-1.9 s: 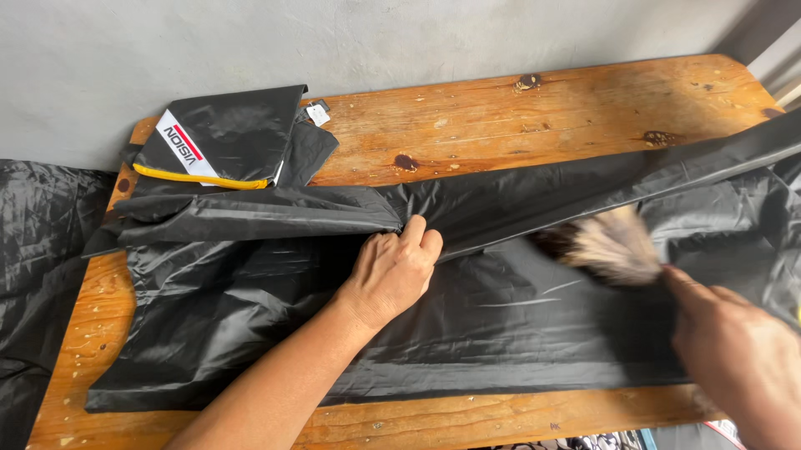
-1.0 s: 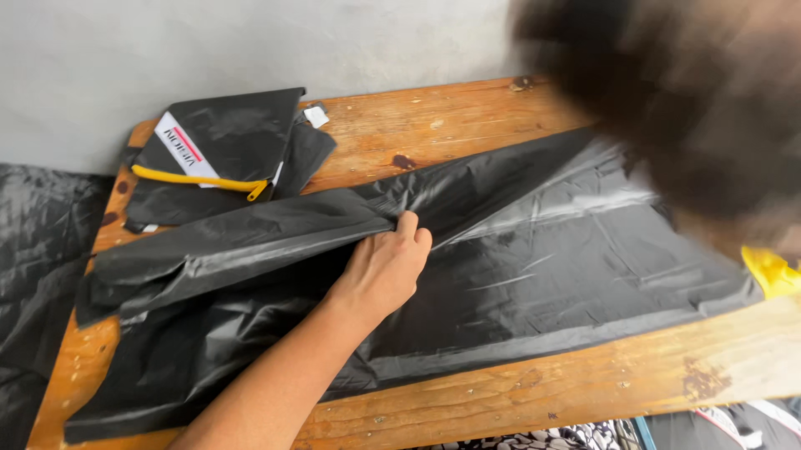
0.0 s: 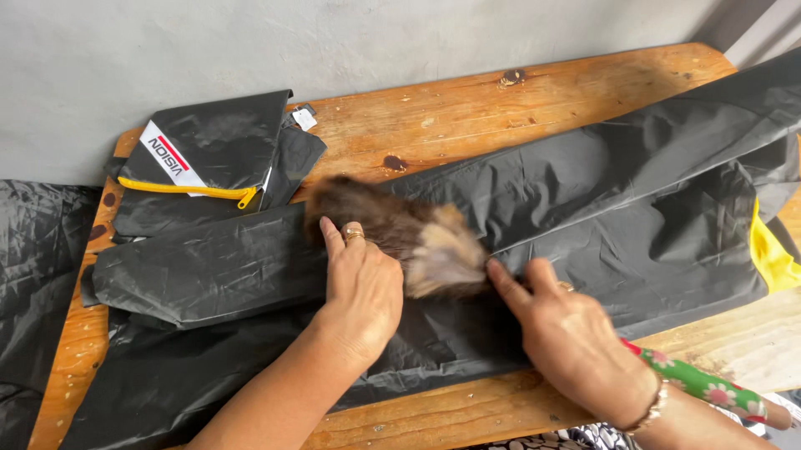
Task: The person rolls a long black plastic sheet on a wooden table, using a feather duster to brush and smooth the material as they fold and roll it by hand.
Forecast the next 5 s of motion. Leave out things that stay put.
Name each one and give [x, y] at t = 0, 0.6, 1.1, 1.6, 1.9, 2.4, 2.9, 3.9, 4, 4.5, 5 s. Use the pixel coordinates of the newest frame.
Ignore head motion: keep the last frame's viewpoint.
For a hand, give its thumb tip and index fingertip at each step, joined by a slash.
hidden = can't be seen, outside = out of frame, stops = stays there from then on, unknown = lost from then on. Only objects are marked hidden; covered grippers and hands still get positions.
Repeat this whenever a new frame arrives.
long black plastic sheet with yellow patch: [451, 306] [448, 275] [452, 280] [450, 285] [446, 286] [452, 288] [497, 284] [480, 277] [486, 276] stops
feather duster with green floral handle: [463, 265] [609, 213] [533, 203] [710, 183] [519, 212] [560, 207] [501, 234] [420, 243] [422, 212] [435, 204] [445, 226]
left hand: [380, 293]/[373, 283] [404, 258]/[377, 224] [472, 227]/[470, 184] [473, 242]/[468, 191] [483, 254]/[456, 204] [484, 258]/[444, 183] [487, 283]/[455, 253] [481, 297]/[453, 241] [485, 297]/[454, 254] [485, 299]/[452, 272] [481, 296]/[446, 266]
right hand: [551, 315]/[506, 261] [660, 278]/[639, 239] [603, 287]/[566, 222] [734, 257]/[713, 209] [587, 277]/[552, 229] [629, 274]/[597, 224] [580, 271]/[544, 236] [483, 235]/[446, 227] [490, 227]/[452, 214] [500, 232]/[466, 211] [512, 238]/[476, 219]

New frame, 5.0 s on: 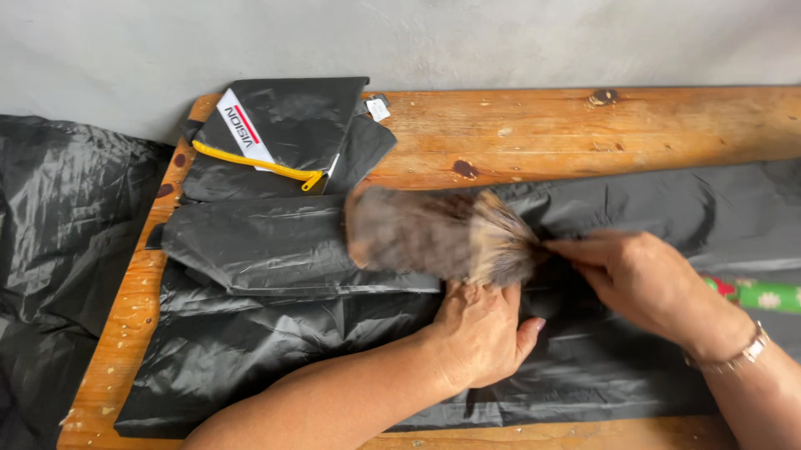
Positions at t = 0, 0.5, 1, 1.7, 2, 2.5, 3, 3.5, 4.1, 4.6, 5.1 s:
long black plastic sheet with yellow patch: [551, 306] [539, 305] [540, 311] [545, 323] [546, 331] [543, 321] [543, 337] [554, 324] [545, 330] [543, 317] [544, 324]
feather duster with green floral handle: [513, 246] [510, 238] [579, 178] [508, 169] [521, 167] stops
left hand: [542, 328]/[505, 289] [504, 289]/[491, 285] [517, 291]/[497, 227] [525, 308]/[505, 240] [532, 309]/[523, 231] [517, 307]/[491, 237] [512, 313]/[491, 242] [475, 275]/[425, 226] [557, 281]/[544, 218] [555, 276]/[519, 208] [547, 281]/[519, 212]
right hand: [586, 273]/[549, 246] [573, 274]/[557, 271] [636, 199]/[614, 191] [550, 198]/[539, 177] [470, 293]/[485, 224] [630, 279]/[675, 225] [485, 326]/[512, 249] [571, 314]/[618, 249] [547, 318]/[577, 237] [565, 264]/[587, 207] [516, 268]/[553, 204]

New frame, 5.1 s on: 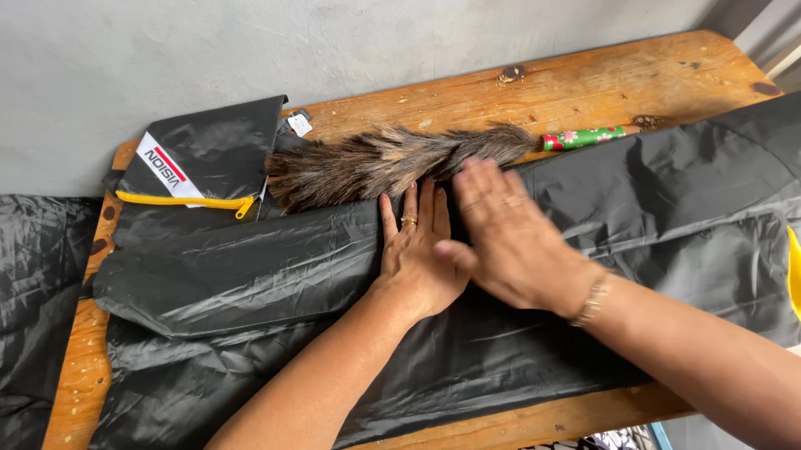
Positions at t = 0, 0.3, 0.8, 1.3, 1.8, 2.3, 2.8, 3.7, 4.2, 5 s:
long black plastic sheet with yellow patch: [482, 300] [484, 300] [491, 301] [489, 294] [461, 313] [372, 343] [375, 340] [374, 340] [372, 341] [378, 349]
left hand: [478, 260]/[441, 200] [477, 260]/[439, 204] [457, 242]/[412, 200] [462, 249]/[414, 203] [435, 266]/[392, 212] [477, 263]/[435, 216] [482, 270]/[441, 213] [478, 275]/[455, 218] [482, 271]/[460, 219] [468, 275]/[444, 219]
right hand: [445, 253]/[468, 187] [456, 246]/[474, 186] [479, 247]/[496, 188] [488, 259]/[501, 194] [520, 263]/[552, 199] [472, 285]/[482, 216] [478, 260]/[514, 194] [466, 272]/[484, 207] [507, 235]/[543, 178] [449, 280]/[453, 217]

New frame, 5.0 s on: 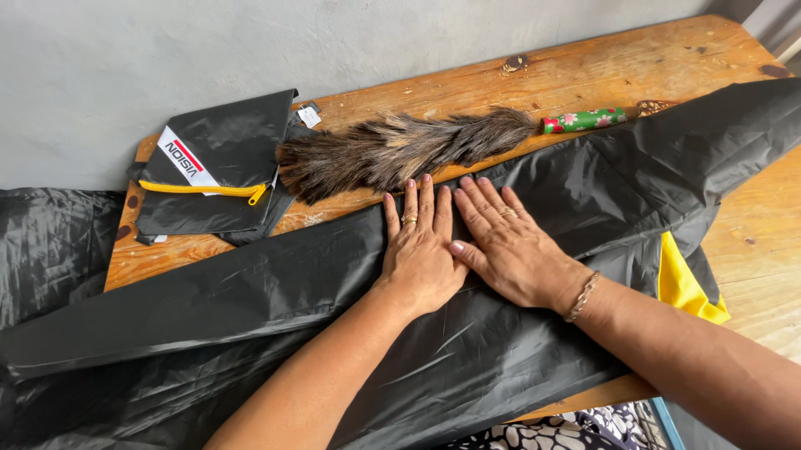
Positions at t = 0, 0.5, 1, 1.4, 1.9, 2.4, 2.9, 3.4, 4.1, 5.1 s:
long black plastic sheet with yellow patch: [382, 325] [502, 291] [525, 300] [528, 296] [568, 300] [594, 303] [599, 301] [505, 308] [498, 300] [488, 276]
left hand: [470, 254]/[448, 201] [446, 258]/[420, 206] [434, 253]/[417, 207] [425, 257]/[405, 208] [409, 264]/[386, 214] [427, 251]/[410, 206] [443, 247]/[405, 203] [469, 240]/[441, 196] [466, 248]/[442, 189] [449, 237]/[456, 236]
right hand: [451, 259]/[456, 198] [570, 226]/[581, 171] [516, 253]/[515, 195] [501, 241]/[520, 174] [509, 261]/[513, 197] [498, 263]/[502, 198] [543, 243]/[566, 180] [493, 249]/[515, 189] [529, 377]/[508, 293] [452, 212]/[450, 187]

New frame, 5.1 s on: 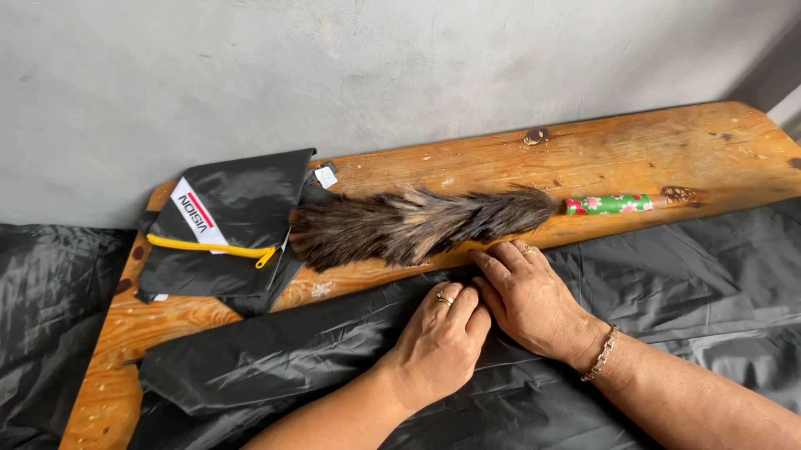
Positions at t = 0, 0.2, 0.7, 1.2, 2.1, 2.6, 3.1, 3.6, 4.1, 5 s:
long black plastic sheet with yellow patch: [513, 369] [504, 361] [508, 355] [520, 353] [517, 355] [506, 370] [518, 380] [534, 364] [530, 361] [510, 357]
left hand: [475, 324]/[481, 321] [472, 318]/[480, 308] [468, 353]/[473, 342] [507, 375]/[500, 382] [534, 426]/[491, 342] unknown
right hand: [476, 289]/[475, 261] [474, 285]/[472, 258] [512, 357]/[489, 298] [509, 339]/[509, 331] [502, 308]/[488, 288] [536, 373]/[536, 362] [539, 363]/[534, 358] [514, 317]/[524, 325] [511, 324]/[509, 332] [503, 314]/[505, 261]

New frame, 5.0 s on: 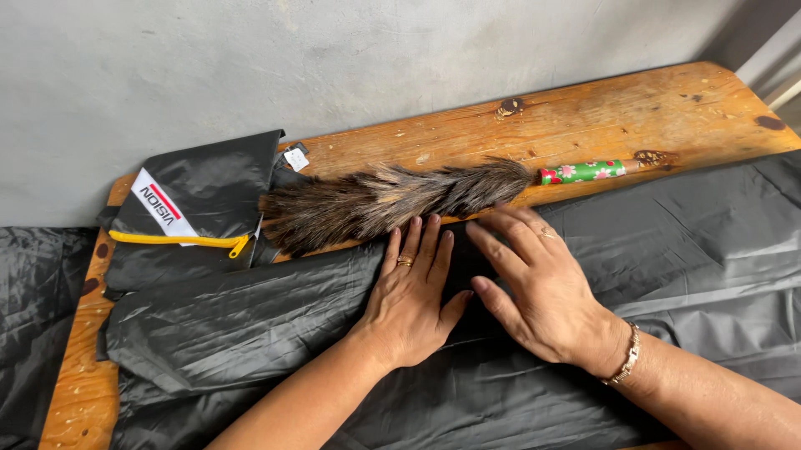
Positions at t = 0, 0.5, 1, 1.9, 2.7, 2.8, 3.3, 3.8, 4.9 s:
left hand: [472, 301]/[451, 240] [463, 306]/[446, 241] [463, 303]/[422, 240] [488, 321]/[456, 251] [489, 325]/[457, 251] [490, 325]/[457, 251] [483, 327]/[454, 252] stops
right hand: [471, 296]/[469, 243] [461, 306]/[468, 233] [460, 306]/[469, 235] [504, 257]/[557, 193] [485, 277]/[509, 207] [494, 265]/[523, 200] [456, 347]/[450, 263] stops

